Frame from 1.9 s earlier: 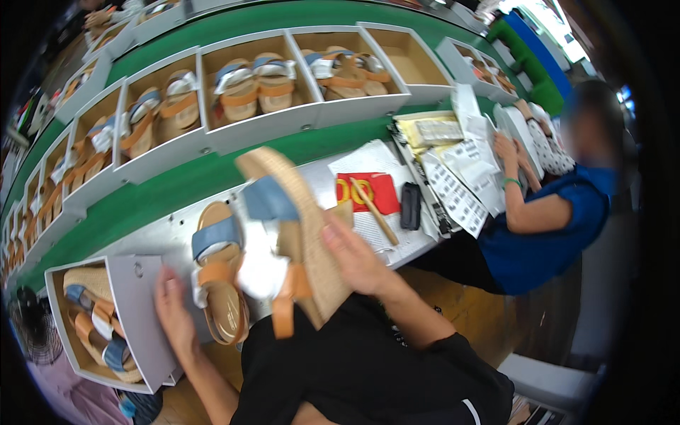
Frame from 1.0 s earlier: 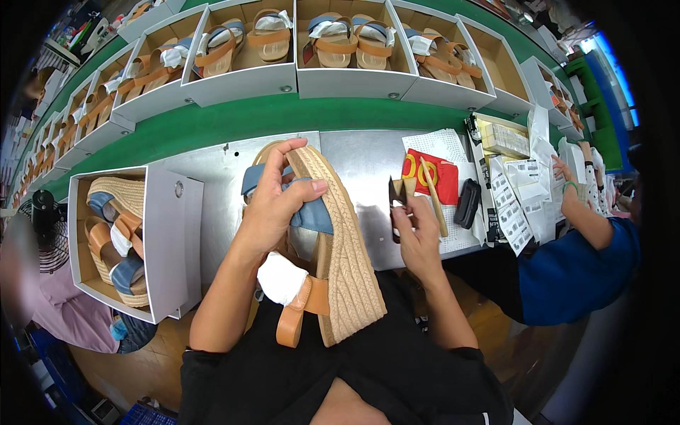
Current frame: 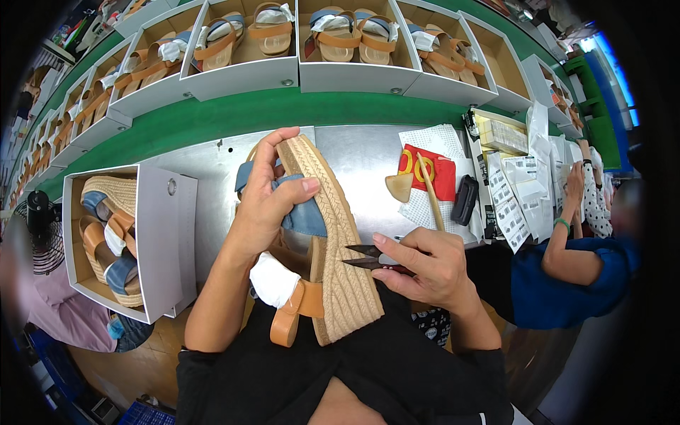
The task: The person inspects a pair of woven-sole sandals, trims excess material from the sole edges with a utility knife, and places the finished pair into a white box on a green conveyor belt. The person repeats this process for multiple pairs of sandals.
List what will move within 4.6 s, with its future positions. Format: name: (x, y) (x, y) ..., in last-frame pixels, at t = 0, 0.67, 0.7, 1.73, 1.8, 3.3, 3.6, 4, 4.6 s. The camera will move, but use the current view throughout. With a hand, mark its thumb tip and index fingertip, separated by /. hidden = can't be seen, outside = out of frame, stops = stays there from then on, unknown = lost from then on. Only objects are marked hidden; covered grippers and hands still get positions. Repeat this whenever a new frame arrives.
dark red thread snips: (376, 258) (384, 261) (384, 261) (385, 244) (411, 223) (376, 271) stops
left hand: (314, 182)/(297, 132) (321, 185)/(303, 134) (321, 185)/(303, 135) (332, 185)/(314, 132) (335, 186)/(318, 132) (325, 186)/(310, 134) (324, 187)/(308, 133) (326, 187)/(310, 136) (331, 188)/(315, 136)
right hand: (379, 271)/(373, 238) (385, 276)/(377, 238) (385, 277)/(377, 239) (387, 262)/(387, 223) (397, 245)/(407, 200) (383, 284)/(378, 259) (379, 285)/(373, 257) (386, 282)/(379, 255) (383, 279)/(377, 256)

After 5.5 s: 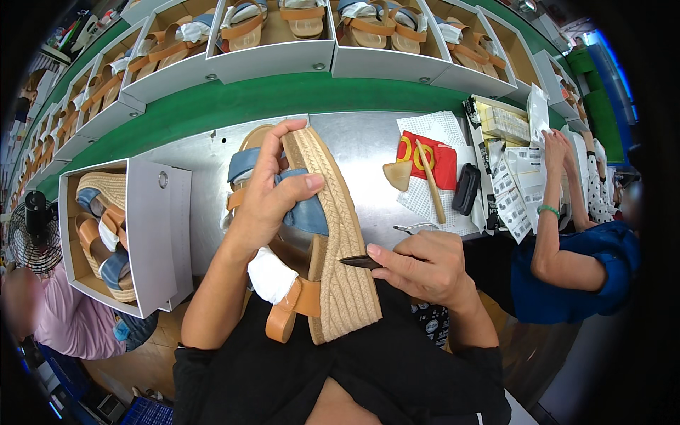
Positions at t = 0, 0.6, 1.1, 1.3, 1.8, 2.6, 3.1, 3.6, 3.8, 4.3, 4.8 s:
blue and tan wedge sandal: (322, 239) (324, 240) (320, 241) (320, 242) (323, 241) (325, 243) (324, 240) (322, 240) (309, 232) (354, 152) (360, 144)
dark red thread snips: (368, 262) (372, 266) (366, 266) (369, 268) (376, 280) (367, 266) (403, 231) (378, 241) (390, 266) (402, 261) (387, 265)
left hand: (317, 176)/(302, 123) (320, 177)/(305, 123) (314, 177)/(300, 123) (315, 178)/(300, 121) (321, 181)/(303, 126) (325, 181)/(306, 124) (322, 178)/(301, 124) (321, 180)/(298, 124) (290, 167)/(275, 115) (329, 207)/(332, 193) (333, 193)/(332, 178)
right hand: (376, 274)/(370, 249) (381, 280)/(374, 250) (375, 280)/(368, 251) (374, 283)/(365, 253) (381, 293)/(371, 262) (375, 282)/(371, 252) (379, 259)/(395, 208) (332, 272)/(356, 208) (359, 292)/(380, 253) (355, 259)/(400, 242) (345, 253)/(392, 241)

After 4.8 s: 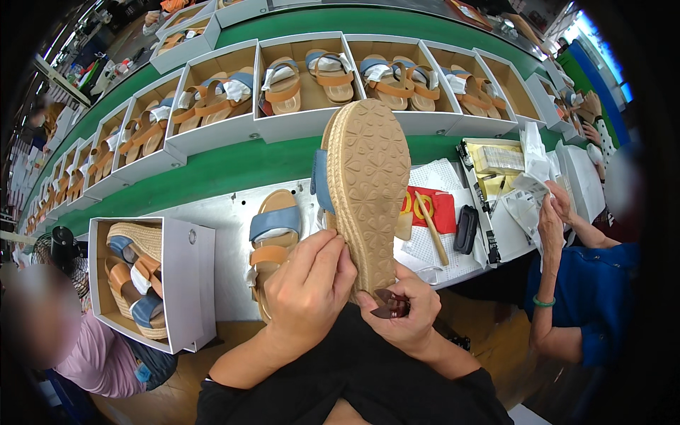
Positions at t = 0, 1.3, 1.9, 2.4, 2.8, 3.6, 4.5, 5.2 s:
blue and tan wedge sandal: (361, 207) (372, 216) (364, 231) (345, 287) (353, 290) (350, 290) stops
dark red thread snips: (390, 305) (406, 307) (418, 290) (409, 328) (396, 298) (393, 303) stops
left hand: (341, 250)/(339, 238) (358, 260)/(351, 247) (337, 257)/(333, 252) (351, 226)/(329, 185) (364, 233)/(345, 195) (362, 237)/(338, 196) (353, 236)/(334, 192) (354, 237)/(336, 191)
right hand: (355, 298)/(393, 285) (375, 297)/(408, 287) (389, 290)/(408, 282) (388, 339)/(400, 321) (389, 312)/(412, 292) (384, 316)/(404, 298) (387, 316)/(413, 299) (387, 317)/(414, 303)

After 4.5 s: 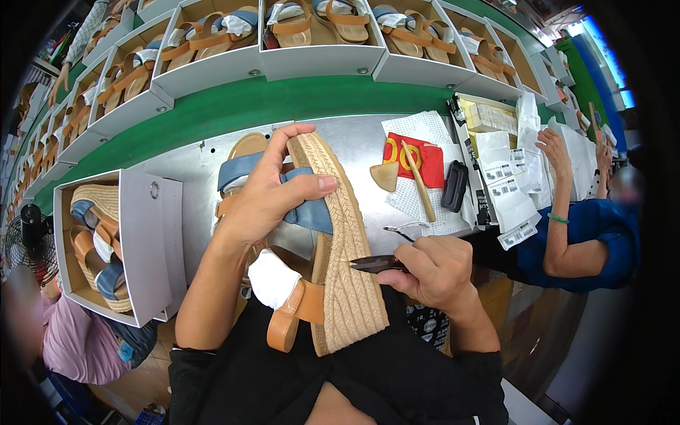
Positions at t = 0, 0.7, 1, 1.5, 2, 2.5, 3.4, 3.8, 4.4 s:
left hand: (336, 180)/(314, 131) (337, 181)/(316, 131) (335, 182)/(313, 131) (336, 180)/(310, 134) (337, 180)/(311, 135) (334, 180)/(308, 136) (335, 179)/(301, 135) (333, 181)/(303, 132) (338, 183)/(313, 132)

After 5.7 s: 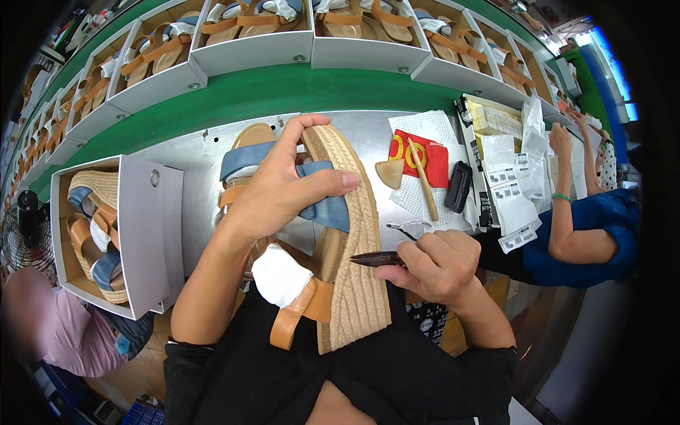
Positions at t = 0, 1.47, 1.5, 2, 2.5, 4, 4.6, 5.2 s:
blue and tan wedge sandal: (336, 242) (320, 238) (321, 238) (320, 232) (323, 235) (322, 250) (314, 248) (306, 177)
dark red thread snips: (381, 259) (412, 194) (412, 194) (412, 194) (412, 194) (381, 263) (426, 166) (412, 194)
left hand: (359, 177)/(330, 124) (323, 177)/(289, 118) (324, 178)/(290, 119) (325, 174)/(291, 114) (325, 177)/(291, 115) (342, 156)/(334, 118) (331, 151)/(324, 116) (317, 120)/(263, 77)
right hand: (371, 272)/(408, 253) (346, 260)/(350, 191) (348, 261)/(351, 192) (354, 257)/(355, 191) (348, 258)/(349, 197) (383, 274)/(399, 248) (423, 181)/(430, 162) (328, 243)/(349, 160)

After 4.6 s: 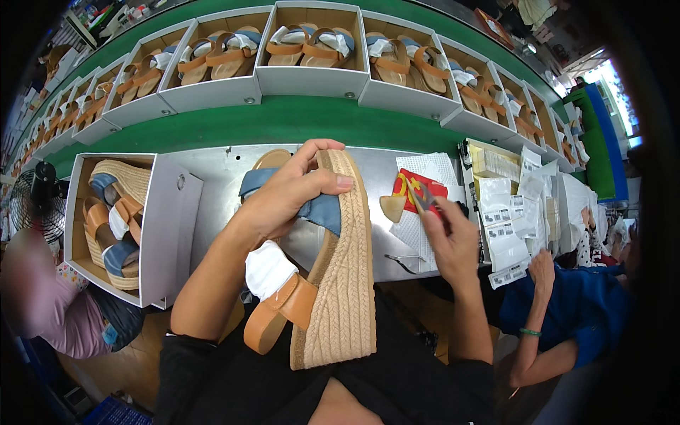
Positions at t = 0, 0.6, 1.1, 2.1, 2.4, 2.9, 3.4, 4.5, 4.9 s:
blue and tan wedge sandal: (324, 262) (323, 202) (423, 180) (397, 194) (395, 188) (388, 196) (371, 191) (365, 153) (361, 189)
blue and tan wedge sandal with tag: (258, 186) (258, 186) (258, 186) (301, 177) (288, 180) (258, 199) (283, 185) (294, 150) (289, 185)
dark red thread snips: (426, 202) (412, 225) (412, 225) (412, 225) (412, 225) (412, 225) (412, 225) (412, 225) hidden
left hand: (350, 181)/(345, 150) (338, 153)/(296, 109) (222, 274)/(223, 236) (269, 190)/(312, 180) (251, 196)/(295, 180) (201, 199)/(233, 184) (257, 203)/(253, 156) (265, 182)/(297, 163) (276, 187)/(292, 174)
right hand: (422, 215)/(431, 199) (333, 263)/(361, 191) (452, 199)/(390, 166) (425, 232)/(379, 201) (426, 214)/(378, 193) (407, 206)/(379, 191) (399, 200)/(402, 163) (372, 196)/(346, 179) (384, 190)/(355, 187)

